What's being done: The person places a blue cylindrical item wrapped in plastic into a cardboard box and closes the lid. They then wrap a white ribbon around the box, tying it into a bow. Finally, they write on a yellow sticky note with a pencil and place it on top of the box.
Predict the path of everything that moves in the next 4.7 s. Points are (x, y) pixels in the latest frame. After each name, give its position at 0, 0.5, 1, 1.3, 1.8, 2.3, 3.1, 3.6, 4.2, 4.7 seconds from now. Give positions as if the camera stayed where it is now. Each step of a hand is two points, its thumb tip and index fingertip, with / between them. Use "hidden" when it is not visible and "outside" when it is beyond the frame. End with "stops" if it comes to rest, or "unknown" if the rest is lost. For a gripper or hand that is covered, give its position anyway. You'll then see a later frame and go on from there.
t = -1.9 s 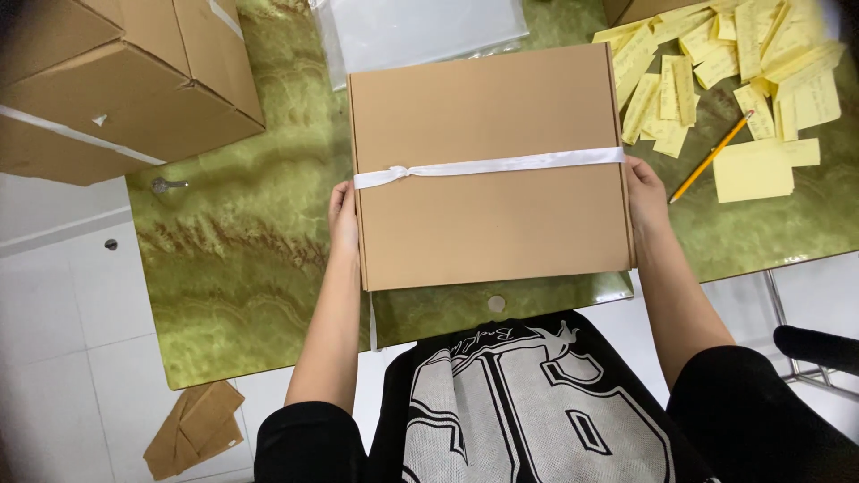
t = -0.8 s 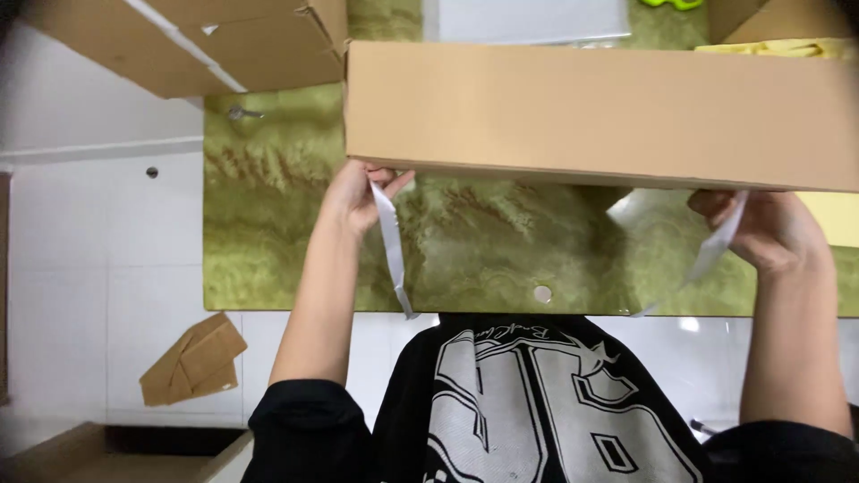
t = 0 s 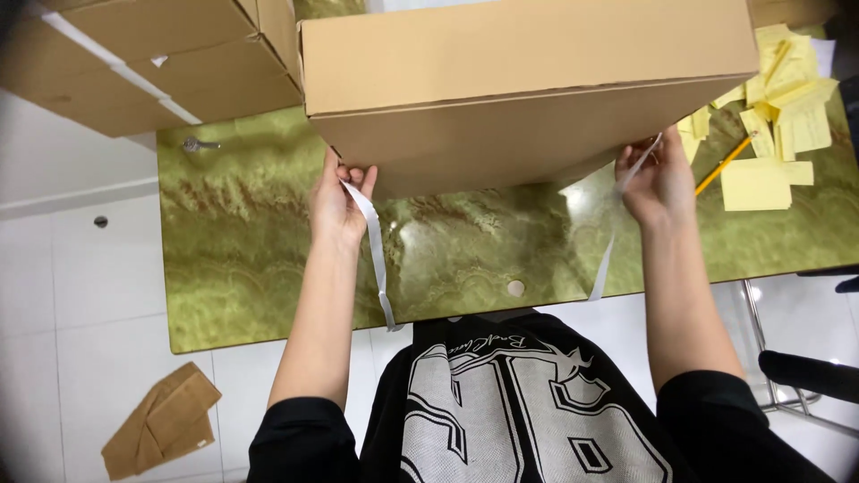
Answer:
white ribbon: (372, 228) (404, 220) (499, 208) (492, 211) (493, 205) (494, 207) (488, 216) (487, 215) (485, 219) (492, 211)
left hand: (331, 146)/(339, 167) (391, 200)/(392, 192) (487, 214)/(490, 200) (488, 213)/(489, 207) (494, 205)/(491, 208) (499, 206)/(491, 213) (490, 219)/(481, 221) (464, 225)/(469, 205) (450, 230)/(469, 223) (416, 280)/(437, 269)
right hand: (668, 118)/(651, 134) (587, 185)/(579, 180) (507, 207)/(502, 205) (499, 208)/(499, 213) (497, 203)/(499, 213) (492, 199)/(497, 207) (492, 224)/(494, 225) (495, 236)/(502, 216) (497, 235)/(497, 223) (499, 213)/(504, 220)

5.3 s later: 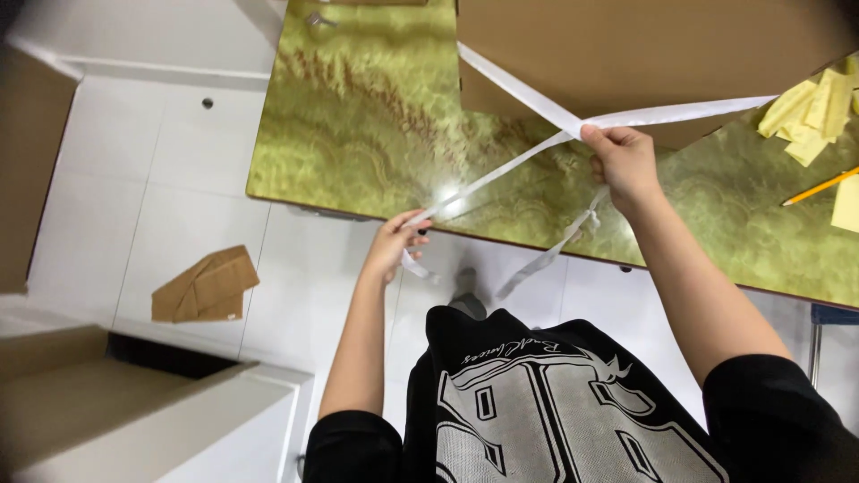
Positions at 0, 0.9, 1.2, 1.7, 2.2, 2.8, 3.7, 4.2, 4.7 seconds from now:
flat brown cardboard box: (631, 56) (631, 56) (631, 56) (631, 56) (631, 56) (631, 56) (631, 56) (654, 25) (656, 36)
white ribbon: (577, 130) (585, 123) (584, 122) (592, 105) (596, 79) (588, 86) (607, 76) (599, 75) (598, 76)
left hand: (415, 232)/(422, 210) (572, 137)/(576, 133) (570, 128)/(571, 134) (572, 116)/(577, 127) outside outside outside outside outside
right hand: (584, 128)/(584, 140) (594, 124)/(592, 136) (596, 123)/(594, 134) (596, 112)/(595, 123) (590, 112)/(595, 129) (592, 110)/(592, 122) (599, 102)/(584, 124) (572, 111)/(559, 113) (568, 109)/(554, 118)

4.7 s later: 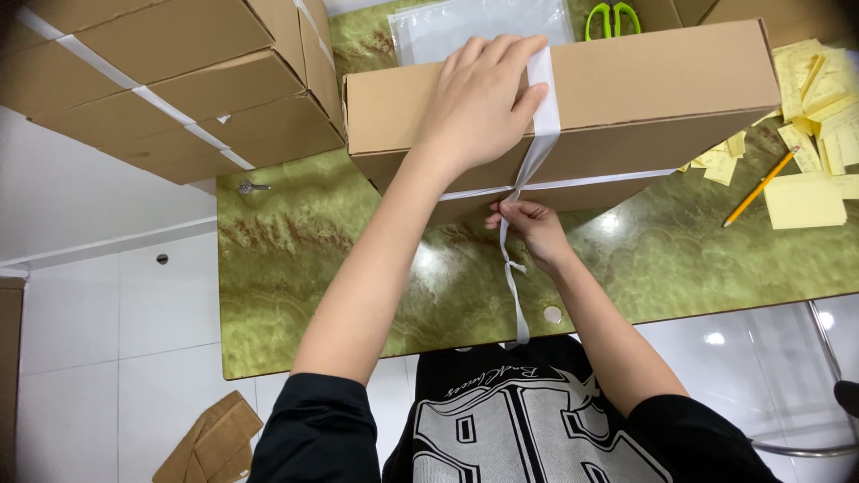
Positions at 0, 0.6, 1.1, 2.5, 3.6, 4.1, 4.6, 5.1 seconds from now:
flat brown cardboard box: (553, 123) (554, 129) (519, 127) (529, 278) (516, 204) stops
white ribbon: (518, 188) (514, 186) (495, 180) (465, 249) (519, 204) stops
left hand: (540, 87)/(542, 42) (549, 156)/(546, 52) (510, 127)/(476, 21) (470, 345)/(516, 215) (521, 281)/(522, 255) (518, 261)/(532, 241) (518, 256)/(529, 242) (520, 252)/(526, 239)
right hand: (503, 206)/(493, 216) (502, 223)/(494, 226) (503, 230)/(495, 241) (584, 127)/(525, 133) (535, 247)/(531, 235) (549, 225)/(547, 220) (491, 164)/(506, 162) (484, 67)/(486, 56)

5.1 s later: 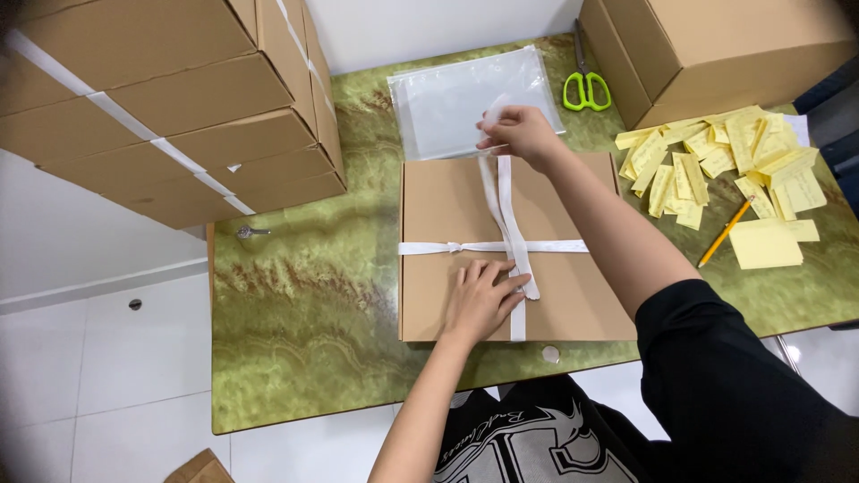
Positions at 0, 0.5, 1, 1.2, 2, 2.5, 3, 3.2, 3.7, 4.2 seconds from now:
flat brown cardboard box: (517, 248) (517, 248) (517, 248) (517, 248) (517, 248) (521, 255) (524, 266) stops
white ribbon: (515, 246) (514, 248) (512, 250) (512, 249) (508, 249) (513, 254) (518, 265) (520, 267) (523, 269) (534, 268)
left hand: (521, 296)/(526, 283) (520, 297)/(514, 264) (514, 298)/(510, 270) (513, 297)/(510, 269) (514, 294)/(511, 272) (517, 299)/(514, 269) (522, 307)/(518, 277) (522, 308)/(517, 281) (536, 314)/(518, 278) (526, 305)/(514, 289)
right hand: (482, 127)/(483, 117) (508, 182)/(498, 166) (514, 161)/(513, 158) (515, 165)/(510, 161) (493, 166)/(490, 161) (512, 164)/(509, 162) (515, 171)/(508, 172) (517, 173)/(511, 171) (538, 189)/(525, 182) (551, 318)/(559, 292)

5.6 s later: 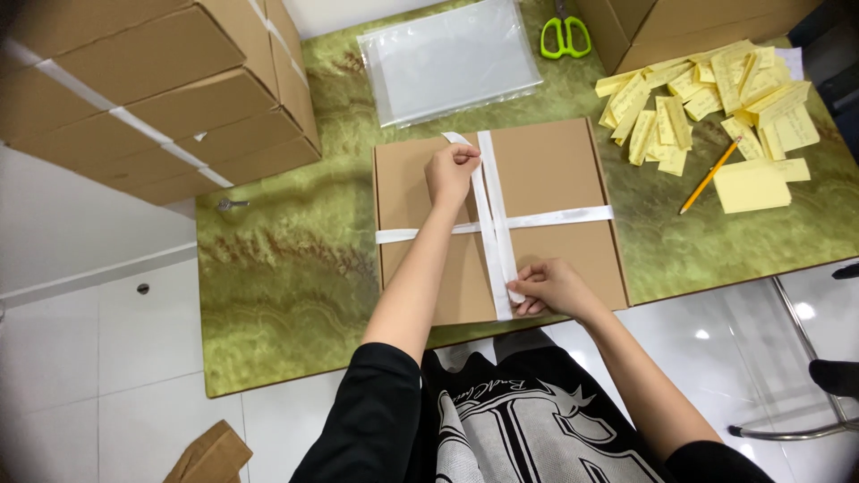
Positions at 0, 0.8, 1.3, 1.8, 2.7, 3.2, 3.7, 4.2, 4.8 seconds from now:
flat brown cardboard box: (495, 223) (492, 220) (493, 221) (499, 240) (495, 240) (494, 256) (496, 271) stops
white ribbon: (494, 224) (491, 224) (488, 227) (496, 246) (497, 248) (495, 263) (497, 276) stops
left hand: (477, 161)/(477, 154) (484, 176)/(472, 146) (469, 166)/(463, 142) (471, 183)/(468, 158) (476, 183)/(465, 151) (474, 195)/(459, 160) (471, 212)/(452, 174) (465, 209)/(475, 185) (467, 213)/(479, 193)
right hand: (510, 288)/(513, 286) (488, 155)/(475, 122) (485, 134)/(477, 130) (496, 151)/(485, 147) (502, 251)/(513, 258) (505, 289)/(510, 293) (513, 305)/(517, 303) (516, 313)/(520, 315) (535, 268)/(550, 271)

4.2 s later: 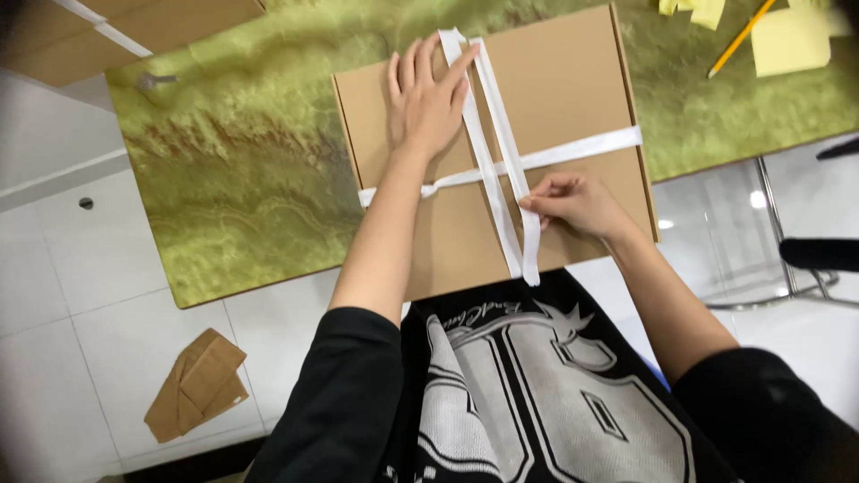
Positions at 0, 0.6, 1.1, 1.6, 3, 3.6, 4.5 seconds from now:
flat brown cardboard box: (497, 154) (497, 163) (490, 151) (472, 97) (476, 122) (477, 115) (477, 115)
white ribbon: (501, 168) (497, 170) (486, 157) (471, 107) (472, 132) (464, 126) (470, 122)
left hand: (463, 79)/(475, 43) (465, 84)/(480, 56) (454, 71)/(469, 40) (428, 10)/outside (423, 24)/outside (417, 30)/(421, 5) (476, 101)/(475, 104)
right hand: (523, 204)/(528, 207) (546, 152)/(561, 154) (480, 91)/(491, 89) (460, 43)/(470, 52) (491, 131)/(490, 127) (494, 22)/(496, 28) (498, 25)/(499, 25)

